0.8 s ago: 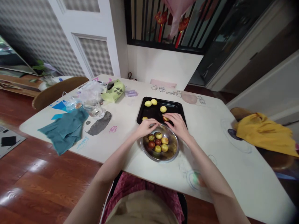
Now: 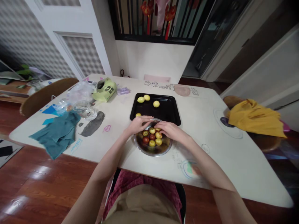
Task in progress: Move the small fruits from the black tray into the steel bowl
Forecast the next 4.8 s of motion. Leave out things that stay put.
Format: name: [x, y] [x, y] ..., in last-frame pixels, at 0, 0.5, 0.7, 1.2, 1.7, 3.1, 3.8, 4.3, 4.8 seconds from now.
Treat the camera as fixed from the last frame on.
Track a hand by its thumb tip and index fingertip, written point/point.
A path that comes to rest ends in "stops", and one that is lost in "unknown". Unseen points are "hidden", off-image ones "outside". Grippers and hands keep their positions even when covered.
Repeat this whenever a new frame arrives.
yellow lemon: [156, 104] [156, 104] [156, 104] [156, 104] [155, 104] [160, 108] [162, 107] stops
small yellow fruit: [138, 115] [138, 115] [138, 115] [138, 115] [138, 115] [139, 117] [142, 115] [146, 114] [153, 137]
left hand: [151, 123]/[155, 122] [151, 123]/[155, 122] [151, 123]/[155, 122] [151, 123]/[155, 122] [151, 123]/[155, 122] [140, 117]/[143, 110] [143, 116]/[144, 114] [147, 119]/[144, 113] [146, 113]/[148, 119]
right hand: [160, 132]/[153, 130] [158, 132]/[153, 134] [159, 133]/[154, 136] [159, 112]/[155, 113] [159, 109]/[152, 101] [162, 113]/[157, 107] [157, 111]/[151, 108] [147, 118]/[143, 114] [154, 139]/[150, 140]

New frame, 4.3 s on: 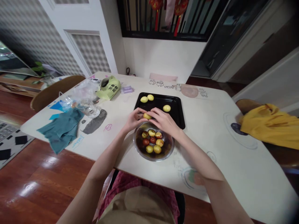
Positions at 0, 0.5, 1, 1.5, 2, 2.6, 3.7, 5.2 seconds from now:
yellow lemon: [167, 108] [167, 108] [167, 108] [167, 108] [167, 108] [166, 108] [169, 112] [150, 132]
small yellow fruit: [147, 116] [153, 141] stops
left hand: [148, 121]/[146, 114] [147, 115]/[150, 120] [150, 119]/[151, 123] [151, 119]/[152, 123] [151, 120]/[152, 123] [153, 128]/[156, 129] [151, 123]/[154, 124] [147, 116]/[150, 118]
right hand: [148, 120]/[144, 115] [154, 143]/[150, 143] [153, 144]/[147, 145] [151, 144]/[144, 143] unknown

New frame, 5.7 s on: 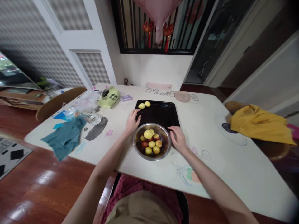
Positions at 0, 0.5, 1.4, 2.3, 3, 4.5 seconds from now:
yellow lemon: [142, 106] [142, 104] [148, 134] stops
yellow lemon: [148, 104] [148, 104] [148, 104] [148, 104] [148, 102] [149, 143]
left hand: [140, 115]/[141, 110] [143, 108]/[144, 103] [159, 140]/[161, 132] [147, 118]/[147, 111] [147, 107]/[151, 103] [147, 147]/[151, 139]

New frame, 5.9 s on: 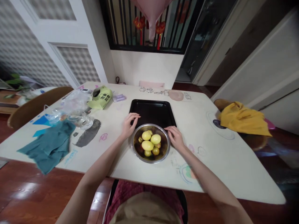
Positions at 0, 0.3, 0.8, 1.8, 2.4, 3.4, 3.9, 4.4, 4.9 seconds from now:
steel bowl: [150, 143] [151, 143] [152, 142] [158, 114] [156, 110] [166, 108] [152, 149] [151, 147] [152, 152]
left hand: [137, 118]/[140, 118] [141, 121]/[144, 121] [139, 124]/[143, 124] [143, 126]/[144, 115] [146, 129]/[148, 121] [144, 127]/[146, 119] [134, 119]/[138, 114] [134, 119]/[139, 114] [143, 132]/[147, 134]
right hand: [169, 131]/[164, 131] [170, 134]/[166, 135] [161, 146]/[162, 146] [165, 111]/[166, 112] [161, 105]/[162, 108] [176, 102]/[176, 103] [159, 140]/[160, 140] [158, 122]/[157, 122] [158, 127]/[152, 126]

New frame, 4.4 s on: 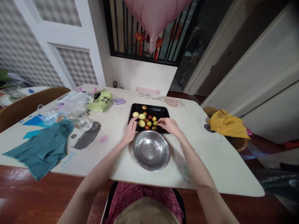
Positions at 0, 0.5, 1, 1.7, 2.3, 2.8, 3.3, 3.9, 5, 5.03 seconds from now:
small yellow fruit with blotches: [154, 128] [155, 129] [156, 128] [151, 142] [154, 141] [150, 144] stops
small yellow fruit: [155, 123] [155, 123] [155, 123] [155, 123] [155, 123] [156, 124] [157, 125] [154, 134] [151, 143] [151, 143]
left hand: [136, 122]/[140, 118] [145, 134]/[149, 136] stops
right hand: [158, 125]/[157, 126] [157, 130]/[151, 129] [158, 130]/[151, 130] [152, 147]/[147, 145] [154, 144]/[150, 145] [160, 125]/[153, 124] [160, 127]/[154, 126] [153, 136]/[149, 134] [158, 126]/[153, 124] [159, 125]/[153, 122]

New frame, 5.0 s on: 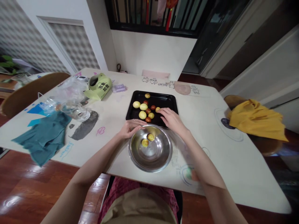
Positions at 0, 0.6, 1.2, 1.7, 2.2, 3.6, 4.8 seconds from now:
small red-yellow fruit: [157, 110] [158, 110] [160, 111] [160, 115] [152, 127] [142, 148] [142, 148]
left hand: [141, 127]/[147, 128] [142, 122]/[147, 114] [141, 120]/[143, 113] [141, 121]/[143, 115] [142, 121]/[144, 115] [144, 124]/[149, 118] [142, 121]/[146, 113]
right hand: [161, 117]/[155, 114] [162, 118]/[155, 108] [162, 117]/[157, 109] [160, 119]/[156, 115] [150, 133]/[146, 127] [155, 120]/[150, 118] [156, 120]/[150, 117]

